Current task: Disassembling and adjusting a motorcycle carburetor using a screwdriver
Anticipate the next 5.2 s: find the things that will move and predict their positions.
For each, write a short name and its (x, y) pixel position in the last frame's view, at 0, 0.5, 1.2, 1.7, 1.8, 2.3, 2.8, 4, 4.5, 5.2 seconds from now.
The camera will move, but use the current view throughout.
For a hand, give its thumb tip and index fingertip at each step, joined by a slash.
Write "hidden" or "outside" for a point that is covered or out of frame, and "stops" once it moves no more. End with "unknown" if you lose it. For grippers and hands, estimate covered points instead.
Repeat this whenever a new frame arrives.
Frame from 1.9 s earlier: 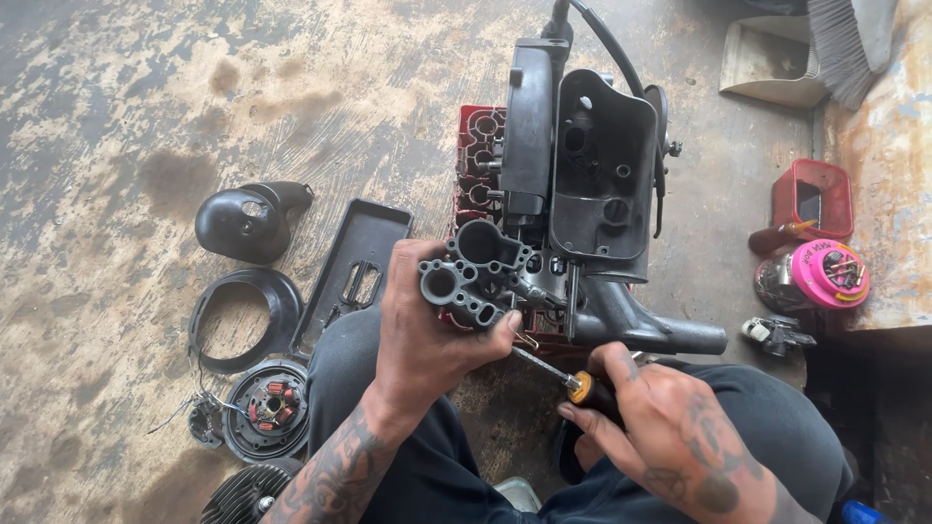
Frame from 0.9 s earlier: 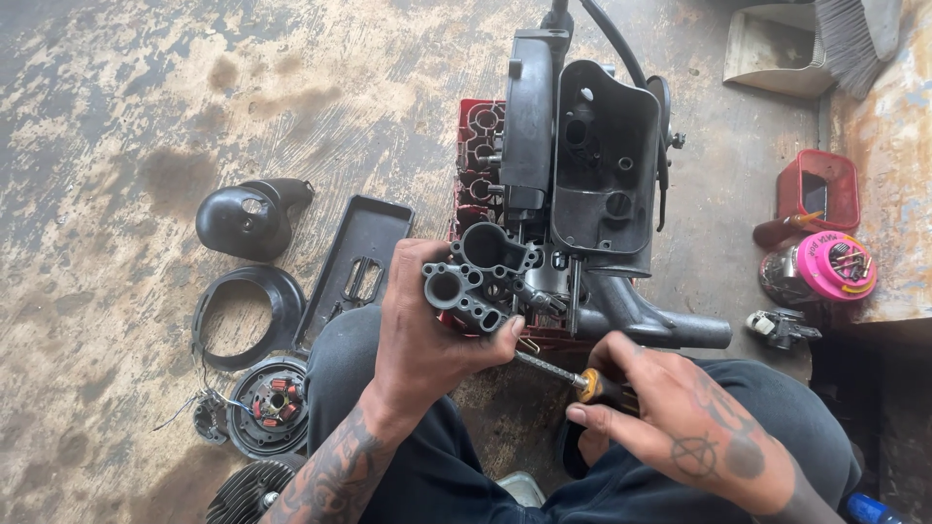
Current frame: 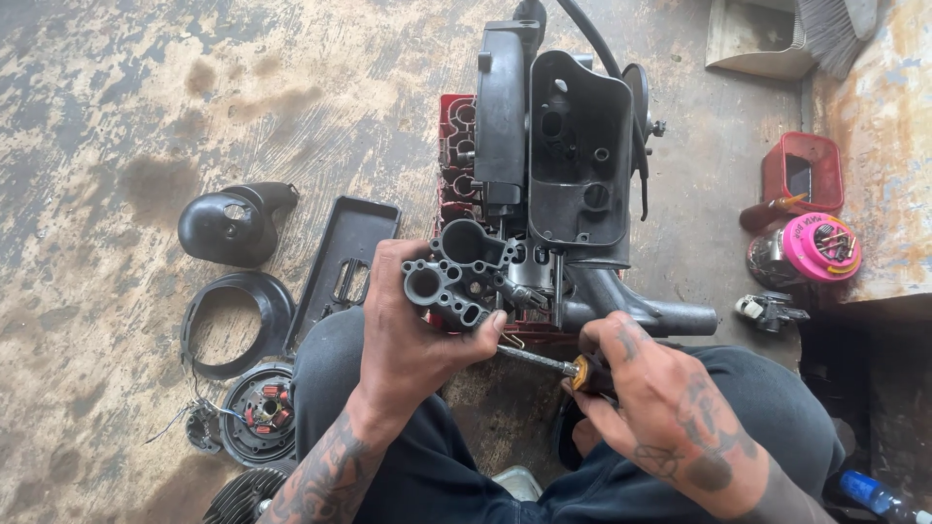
grey metal carburetor body: (459, 274) (449, 271) (460, 273) (476, 271) (489, 275) (489, 279) (493, 279) (467, 275) (409, 293) (235, 352)
screwdriver with black and yellow handle: (577, 371) (569, 379) (590, 377) (602, 381) (583, 384) (544, 388) (547, 388) (504, 391) (447, 394) (395, 387)
carburetor top cap with rod and spring: (495, 331) (496, 331) (502, 334) (509, 330) (523, 334) hidden hidden (501, 321) (450, 329) (284, 380)
left hand: (497, 317)/(434, 249) (489, 314)/(430, 255) (499, 319)/(444, 256) (505, 303)/(484, 261) (517, 310)/(486, 258) (518, 312)/(486, 268) (523, 313)/(488, 268) (505, 304)/(467, 274) (438, 318)/(396, 293) (257, 368)/(246, 343)
right hand: (585, 397)/(588, 351) (559, 405)/(572, 363) (567, 379)/(572, 353) (540, 382)/(547, 344) (525, 379)/(528, 342) (520, 366)/(516, 345) (527, 367)/(523, 335) (523, 357)/(513, 349) (458, 370)/(442, 355) (347, 401)/(335, 387)

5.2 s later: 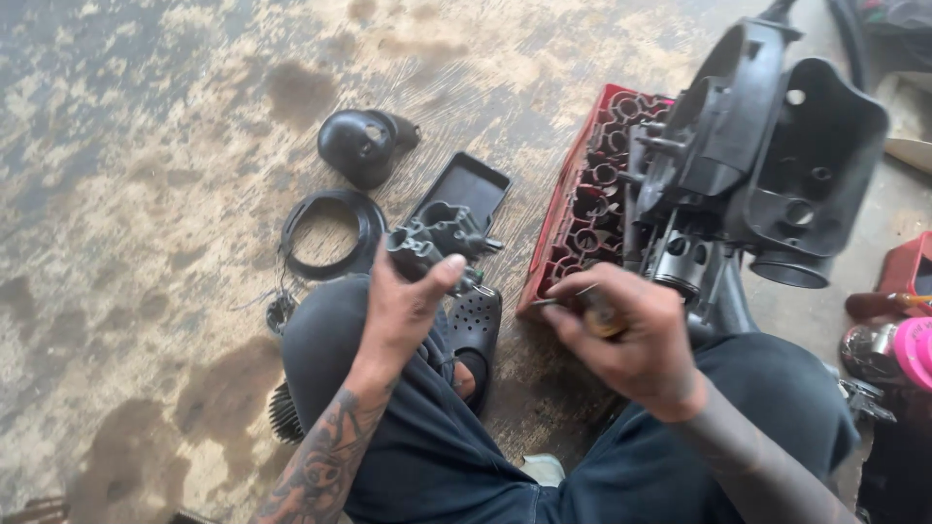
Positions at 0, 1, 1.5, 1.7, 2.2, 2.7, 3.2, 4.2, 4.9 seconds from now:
grey metal carburetor body: (437, 242) (331, 262) (374, 275) (394, 286) (436, 282) (448, 285) (454, 284) (446, 260) (451, 266)
screwdriver with black and yellow handle: (601, 314) (438, 260) (477, 309) (485, 324) (516, 316) (525, 315) (528, 320) (515, 332) (545, 338)
carburetor top cap with rod and spring: (469, 281) (354, 295) hidden hidden hidden hidden hidden (471, 300) (483, 310)
left hand: (467, 259)/(434, 240) (334, 273)/(338, 252) (411, 303)/(351, 256) (430, 315)/(364, 261) (471, 315)/(402, 252) (486, 324)/(421, 257) (488, 326)/(427, 256) (471, 293)/(448, 255) (480, 309)/(448, 264)
right hand: (545, 314)/(544, 296) (421, 264)/(424, 256) (436, 310)/(444, 312) (442, 319)/(442, 316) (477, 312)/(477, 307) (485, 318)/(494, 314) (492, 320)/(495, 315) (474, 321)/(490, 294) (536, 362)/(539, 325)

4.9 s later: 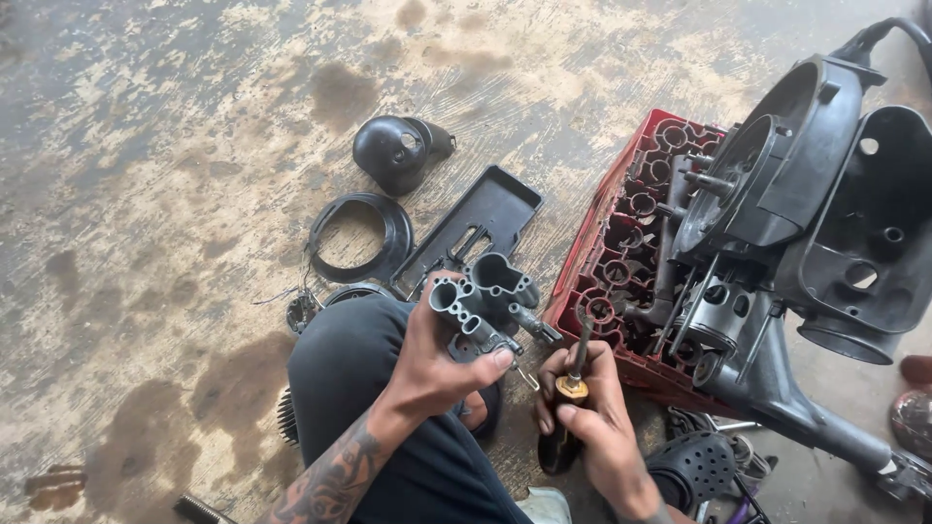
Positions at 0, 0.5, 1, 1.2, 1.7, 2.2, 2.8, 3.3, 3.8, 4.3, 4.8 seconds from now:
grey metal carburetor body: (479, 303) (470, 313) (479, 320) (475, 319) (482, 324) (495, 332) (506, 342) (512, 353) (523, 357) (477, 320) (468, 313)
screwdriver with black and yellow handle: (571, 387) (591, 425) (587, 429) (584, 428) (583, 418) (592, 409) (582, 388) (578, 392) (583, 404) (577, 408) (569, 436)
left hand: (505, 354)/(475, 299) (498, 364)/(458, 291) (504, 371)/(463, 291) (502, 371)/(461, 292) (509, 372)/(465, 290) (512, 376)/(477, 297) (521, 384)/(482, 305) (523, 391)/(488, 318) (535, 407)/(501, 323) (507, 370)/(464, 309) (494, 362)/(457, 302)
right hand: (559, 413)/(566, 372) (604, 445)/(568, 401) (593, 447)/(558, 409) (592, 446)/(555, 407) (590, 429)/(559, 394) (582, 422)/(584, 413) (544, 382)/(530, 369) (532, 386)/(534, 384) (541, 392)/(549, 400) (583, 445)/(578, 405) (579, 452)/(542, 394)

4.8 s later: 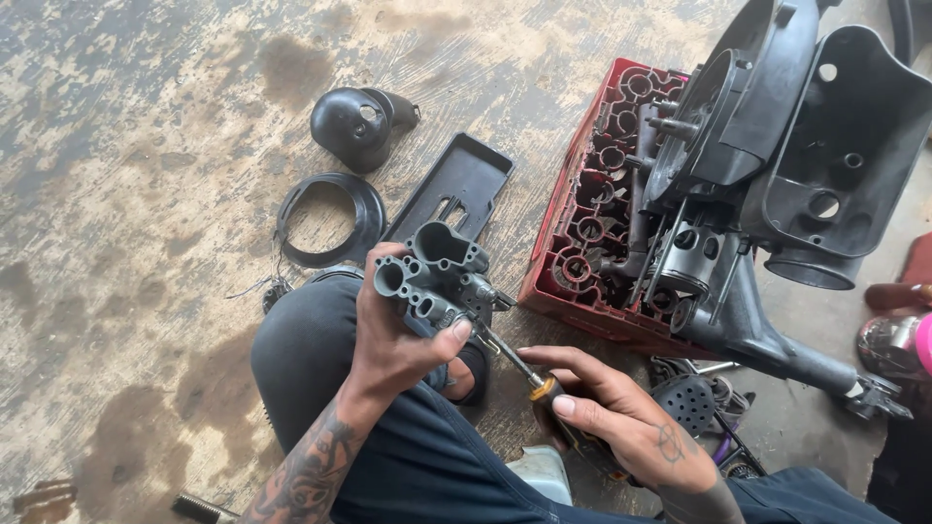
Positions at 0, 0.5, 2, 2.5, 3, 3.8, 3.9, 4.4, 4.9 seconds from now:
grey metal carburetor body: (433, 277) (440, 281) (453, 309) (468, 313) (460, 311) (491, 322) stops
screwdriver with black and yellow handle: (545, 389) (552, 396) (564, 384) (565, 389) (572, 374) (565, 368) (563, 367) stops
carburetor top cap with rod and spring: (473, 325) (481, 331) (491, 350) (500, 351) (500, 353) hidden hidden hidden hidden
left hand: (463, 324)/(420, 267) (468, 332)/(427, 266) (479, 353)/(431, 273) (490, 357)/(446, 279) (486, 359)/(439, 276) (504, 362)/(469, 287) (505, 363)/(470, 288) (508, 368)/(470, 291) (510, 375)/(469, 292)
right hand: (554, 403)/(516, 351) (568, 402)/(520, 356) (571, 416)/(568, 350) (543, 401)/(565, 356) (546, 378)/(578, 352) (512, 365)/(515, 358) (510, 370)/(522, 357) (511, 367)/(513, 364) (509, 367)/(517, 372)

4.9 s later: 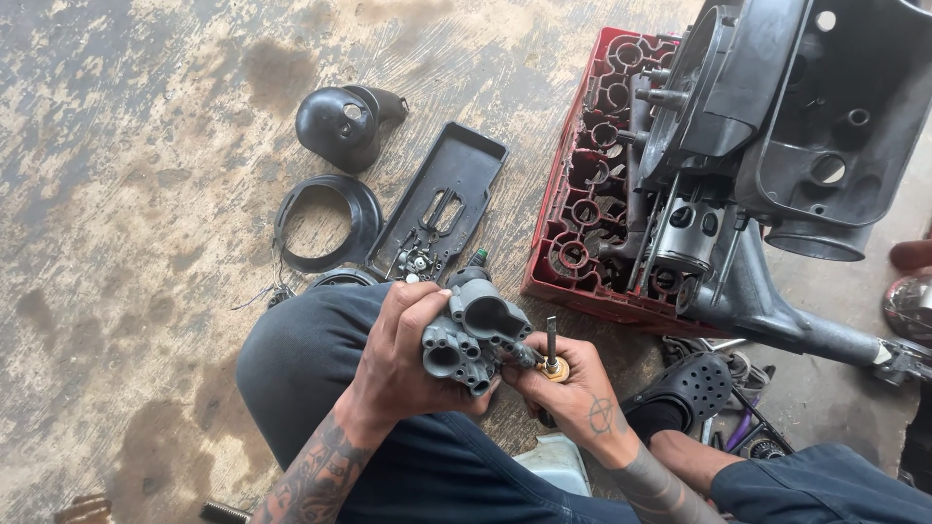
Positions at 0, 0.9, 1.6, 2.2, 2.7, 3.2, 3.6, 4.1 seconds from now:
grey metal carburetor body: (475, 333) (476, 333) (453, 320) (240, 274) (269, 254) (337, 245) (400, 252) (414, 257)
screwdriver with black and yellow handle: (552, 368) (552, 368) (557, 362) (468, 266) (467, 245) (437, 309) (515, 326) (550, 341)
carburetor top cap with rod and spring: hidden hidden hidden (266, 316) (295, 297) (376, 282) (448, 292) (486, 311)
left hand: (499, 380)/(447, 299) (499, 386)/(447, 299) (482, 363)/(419, 287) (233, 307)/(251, 267) (273, 284)/(281, 250) (356, 271)/(357, 244) (443, 299)/(393, 241) (435, 288)/(407, 269)
right hand: (502, 369)/(511, 373) (505, 371)/(508, 370) (515, 365)/(523, 363) (448, 271)/(457, 276) (448, 242)/(443, 237) (380, 319)/(393, 275) (458, 311)/(468, 297) (496, 326)/(500, 310)

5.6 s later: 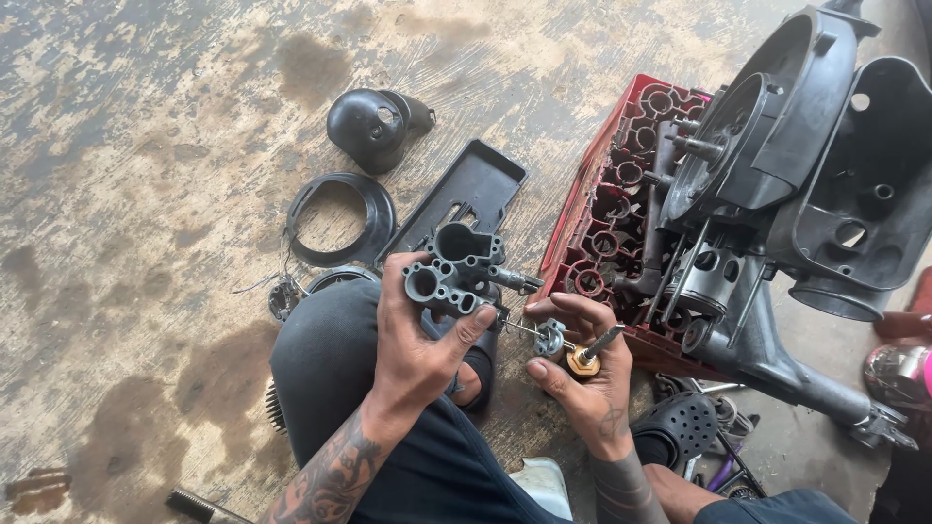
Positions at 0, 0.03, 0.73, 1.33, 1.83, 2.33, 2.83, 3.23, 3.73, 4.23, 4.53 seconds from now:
grey metal carburetor body: (454, 271) (454, 271) (423, 253) (440, 274) (420, 271) (419, 271) (429, 302) (444, 294) (452, 308) (435, 313) (435, 306)
screwdriver with black and yellow handle: (582, 361) (582, 361) (522, 363) (591, 437) (488, 391) (486, 381) (506, 398) (524, 390) (509, 401) (525, 395) (514, 394)
carburetor top cap with rod and spring: (549, 338) (549, 338) (485, 293) (545, 324) (538, 305) (531, 284) (543, 299) (561, 292) (577, 285) (574, 308) (574, 295)
left hand: (489, 308)/(439, 268) (490, 309)/(441, 268) (414, 256)/(444, 250) (479, 317)/(418, 265) (455, 309)/(398, 270) (465, 300)/(390, 258) (483, 340)/(385, 297) (492, 344)/(399, 288) (487, 357)/(399, 307) (467, 370)/(387, 305) (468, 355)/(389, 305)
right hand: (532, 360)/(557, 300) (532, 360)/(557, 299) (519, 381)/(520, 354) (609, 459)/(570, 405) (504, 404)/(482, 348) (508, 388)/(481, 341) (528, 407)/(495, 352) (546, 397)/(514, 345) (527, 418)/(515, 358) (550, 407)/(514, 353) (537, 408)/(513, 352)

